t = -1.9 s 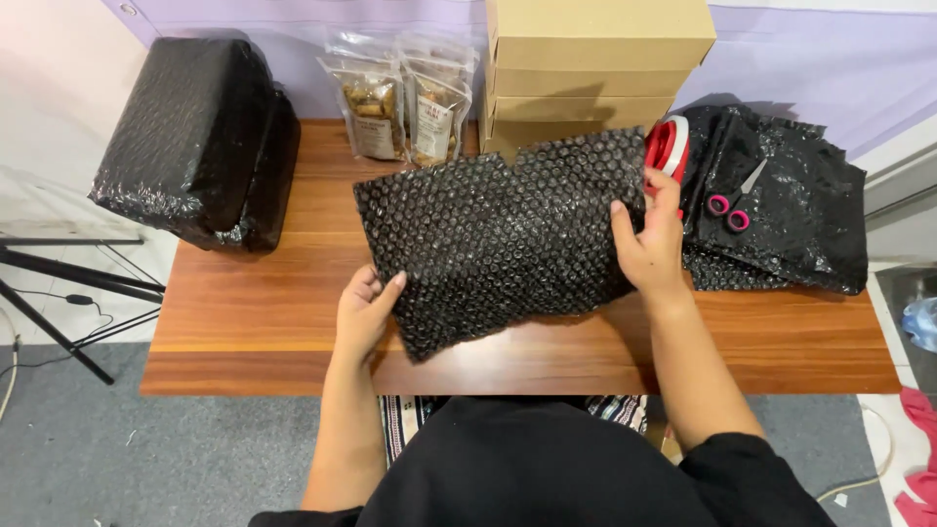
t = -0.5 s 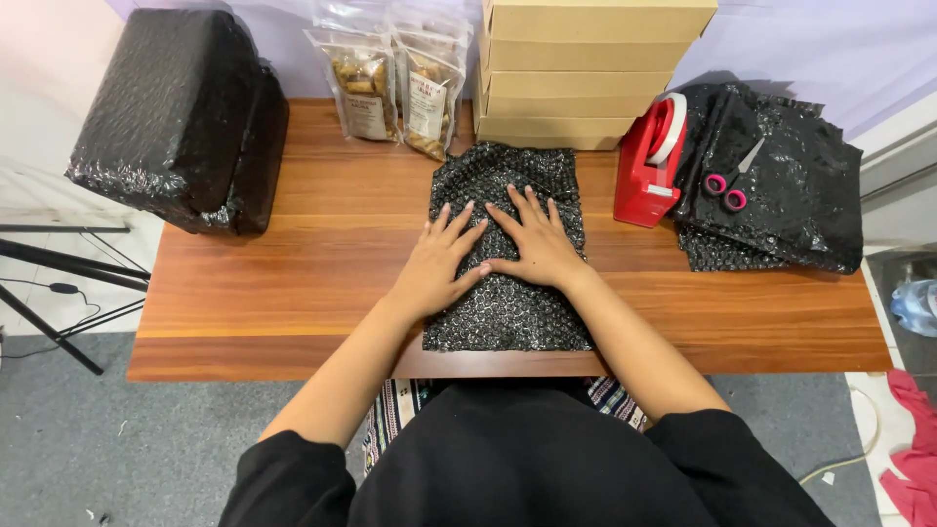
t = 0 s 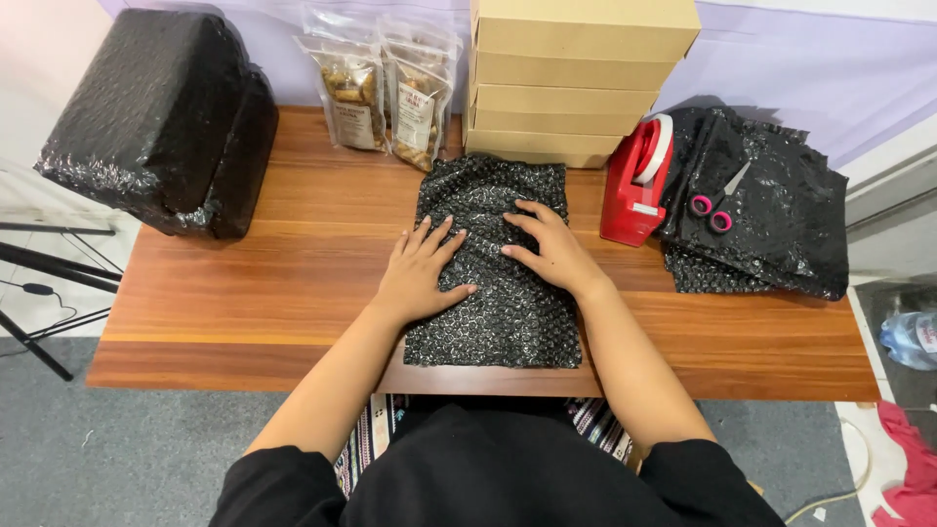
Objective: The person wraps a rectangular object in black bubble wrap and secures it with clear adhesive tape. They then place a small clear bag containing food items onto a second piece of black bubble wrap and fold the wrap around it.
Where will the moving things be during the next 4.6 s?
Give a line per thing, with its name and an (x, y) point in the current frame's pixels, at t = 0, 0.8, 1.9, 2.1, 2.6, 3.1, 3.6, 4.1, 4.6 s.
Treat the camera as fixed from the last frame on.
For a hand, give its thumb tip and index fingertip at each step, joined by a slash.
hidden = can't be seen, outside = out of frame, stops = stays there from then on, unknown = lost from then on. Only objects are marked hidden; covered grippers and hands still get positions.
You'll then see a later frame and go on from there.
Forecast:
clear snack pouch with white label: (416, 108) (416, 108) (411, 102) (423, 127) (496, 260) (482, 261) (484, 255) (482, 246) (481, 245)
left hand: (475, 293)/(465, 235) (451, 284)/(450, 228) (449, 290)/(447, 225) (449, 287)/(444, 219) (432, 247)/(441, 222) (420, 234)/(434, 210) (428, 239)/(431, 208) stops
right hand: (504, 252)/(502, 217) (452, 165)/(457, 145) (437, 134)/(433, 132) (464, 128)/(457, 128) (505, 220)/(503, 217) (496, 258)/(492, 223) (500, 291)/(489, 227) (497, 283)/(492, 219) (496, 283)/(491, 219)

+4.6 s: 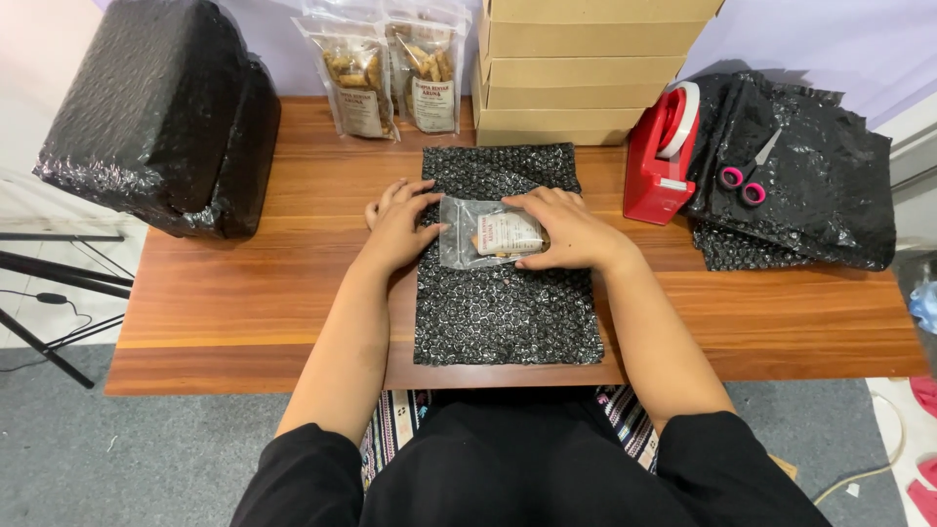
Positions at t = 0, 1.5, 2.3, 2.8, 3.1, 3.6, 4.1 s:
black bubble wrap sheet: (505, 255) (518, 275) (514, 268) stops
left hand: (444, 229)/(445, 197) (447, 234)/(451, 206) (439, 201)/(435, 188) (415, 192)/(407, 186) (417, 191)/(410, 187) stops
right hand: (520, 272)/(510, 205) (569, 192)/(565, 181) (587, 177)/(587, 137) (527, 281)/(517, 210) (522, 275)/(512, 212) (520, 262)/(514, 203) (518, 244)/(516, 188)

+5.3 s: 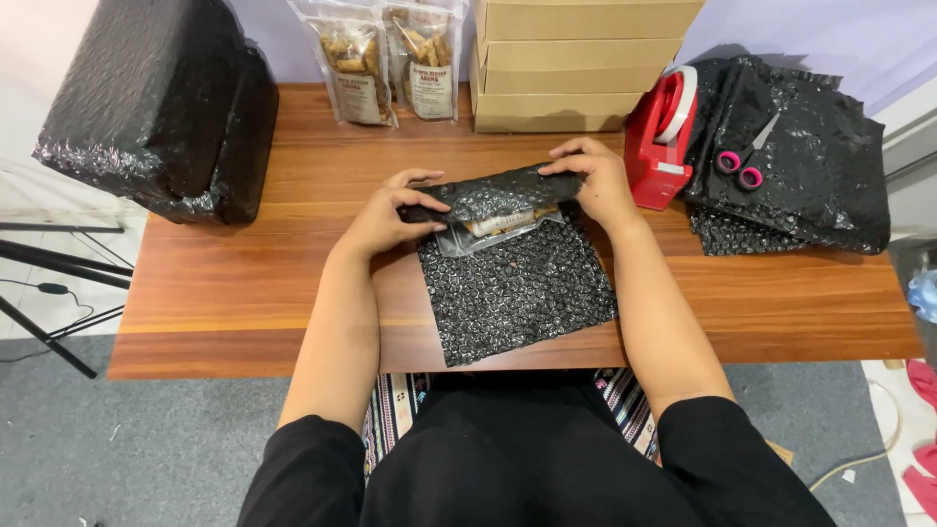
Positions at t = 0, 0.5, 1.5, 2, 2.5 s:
left hand: (443, 230)/(448, 206) (447, 269)/(450, 216) (477, 253)/(473, 202) (476, 252)/(473, 206) (477, 255)/(482, 214)
right hand: (549, 177)/(544, 172) (589, 167)/(549, 154) (526, 241)/(503, 190) (523, 237)/(500, 190) (538, 231)/(529, 206)

